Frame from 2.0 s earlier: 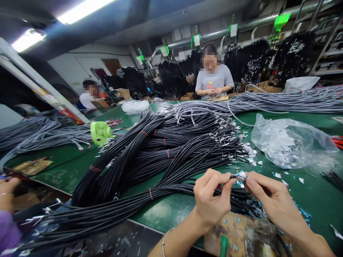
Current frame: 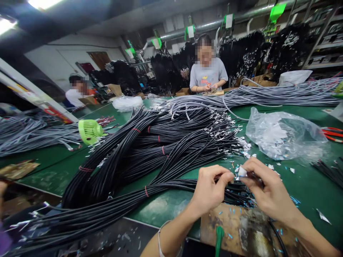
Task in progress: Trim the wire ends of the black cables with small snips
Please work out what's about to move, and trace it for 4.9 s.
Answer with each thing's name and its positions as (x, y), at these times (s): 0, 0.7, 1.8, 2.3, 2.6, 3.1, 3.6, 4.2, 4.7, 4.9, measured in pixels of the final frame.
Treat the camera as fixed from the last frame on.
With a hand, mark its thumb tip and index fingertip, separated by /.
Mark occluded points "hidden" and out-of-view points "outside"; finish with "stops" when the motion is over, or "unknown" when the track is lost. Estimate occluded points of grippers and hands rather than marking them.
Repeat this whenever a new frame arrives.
small dark snips: (256, 178) (258, 171) hidden (265, 177) (262, 179) (257, 188) (266, 175) (270, 177) (271, 178) (270, 181)
black cable: (228, 177) (228, 177) (223, 175) (224, 175) (224, 174) (223, 172) (222, 171) (225, 176) stops
left hand: (232, 172)/(234, 184) (231, 172)/(231, 189) (228, 169)/(226, 187) (228, 169)/(227, 186) (230, 168)/(226, 186) (228, 166)/(227, 181) (226, 165)/(226, 177) (234, 176)/(234, 180) (232, 175)/(232, 179) (231, 174)/(231, 179)

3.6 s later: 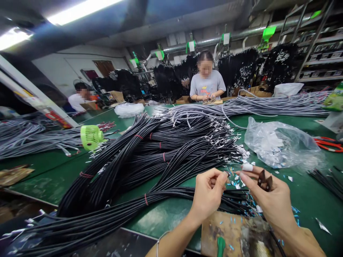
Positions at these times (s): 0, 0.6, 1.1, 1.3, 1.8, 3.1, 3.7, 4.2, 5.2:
small dark snips: (265, 182) (268, 183) (269, 185) (269, 187) (270, 192) (264, 184) (260, 192) (267, 173) (251, 183)
black cable: (223, 178) (227, 183) (228, 182) (227, 182) (225, 184) (226, 182) (219, 171) (206, 162) hidden
left hand: (227, 172)/(227, 184) (234, 183)/(235, 187) (233, 182)/(233, 186) (232, 180)/(232, 185) (232, 183)/(233, 187) (229, 180)/(231, 187) (223, 171)/(227, 179) (210, 170)/(212, 169) (226, 175)/(227, 175)
right hand: (241, 176)/(243, 169) (243, 179)/(243, 172) (244, 180)/(242, 173) (244, 181)/(243, 170) (248, 182)/(244, 169) (243, 180)/(240, 169) (244, 185)/(242, 172) (253, 167)/(250, 178) (238, 179)/(236, 169)

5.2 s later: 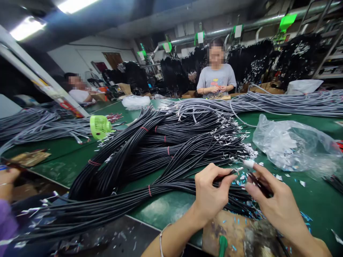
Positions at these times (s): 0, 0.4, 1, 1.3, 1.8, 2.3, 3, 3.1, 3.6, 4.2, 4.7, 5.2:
small dark snips: (261, 186) (265, 193) (266, 194) (269, 189) (269, 184) (290, 201) (267, 189) (268, 190) (267, 186) (271, 188) (269, 194) (269, 195)
black cable: (225, 176) (228, 177) (227, 176) (228, 176) (232, 179) (230, 178) (231, 179) (231, 180) (234, 177) (229, 176) stops
left hand: (233, 175)/(234, 175) (235, 176)/(234, 177) (235, 175)/(235, 177) (236, 176)/(236, 180) (237, 179)/(241, 180) (237, 174)/(236, 190) (238, 179)/(240, 180) (239, 179)/(240, 181) (237, 179)/(244, 173) (232, 175)/(238, 170) (234, 178)/(241, 171) (234, 178)/(239, 171)
right hand: (246, 181)/(244, 169) (244, 182)/(238, 176) (245, 182)/(241, 176) (247, 179)/(245, 177) (248, 182)/(246, 183) (266, 184)/(259, 185) (248, 180)/(246, 181) (248, 181)/(248, 184) (248, 179)/(247, 184) (255, 179)/(250, 168) (248, 184)/(239, 173) (247, 183)/(239, 174)

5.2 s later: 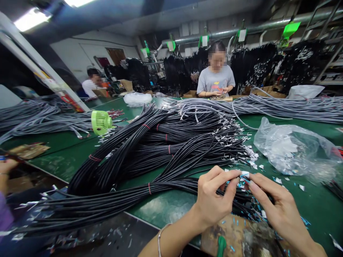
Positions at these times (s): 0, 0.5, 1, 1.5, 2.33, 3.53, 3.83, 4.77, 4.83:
small dark snips: (270, 198) (270, 197) (268, 198) (269, 186) (277, 181) (276, 187) (270, 186) (279, 200) (279, 203)
left hand: (236, 179)/(242, 173) (235, 178)/(239, 171) (233, 173)/(234, 189) (242, 185)/(242, 193) (239, 179)/(239, 197) (238, 177)/(238, 193) (239, 179)/(240, 193) (239, 175)/(230, 195) (239, 175)/(230, 195)
right hand: (249, 185)/(241, 175) (249, 185)/(242, 176) (251, 188)/(243, 181) (249, 183)/(250, 185) (252, 180)/(253, 179) (252, 182)/(251, 183) (251, 181)/(251, 186) (253, 190)/(251, 179) (253, 190)/(251, 177)

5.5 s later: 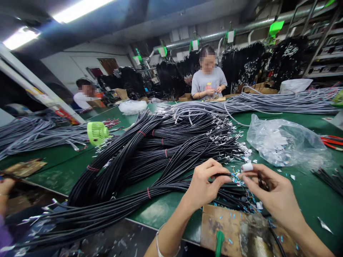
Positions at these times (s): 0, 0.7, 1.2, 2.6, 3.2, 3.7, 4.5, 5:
small dark snips: (263, 183) (267, 189) (267, 188) (265, 190) (264, 190) (255, 188) (260, 186) hidden
black cable: (224, 175) (225, 178) (227, 180) (227, 183) (227, 183) (225, 181) (226, 176) (224, 177)
left hand: (231, 176)/(232, 176) (232, 179)/(235, 179) (230, 177)/(233, 188) (231, 177)/(229, 196) (230, 177)/(229, 196) (236, 183)/(233, 193) (233, 178)/(233, 183) (221, 176)/(226, 180)
right hand: (244, 178)/(244, 170) (248, 180)/(242, 169) (247, 180)/(242, 170) (242, 187)/(240, 173) (242, 189)/(238, 172) (248, 185)/(236, 173) (240, 180)/(237, 177) (242, 175)/(236, 166)

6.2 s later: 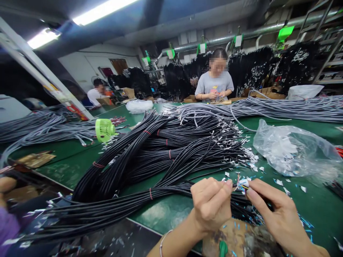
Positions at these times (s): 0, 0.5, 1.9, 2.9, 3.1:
small dark snips: (268, 203) (265, 202) (276, 191) (268, 184) (264, 185)
left hand: (227, 185)/(235, 187) (227, 189)/(233, 185) (238, 185)/(244, 193) (239, 184)/(241, 191) (238, 185)/(242, 199)
right hand: (245, 191)/(238, 184) (244, 191)/(238, 185) (248, 187)/(252, 189) (247, 184)/(251, 188) (250, 182)/(255, 188)

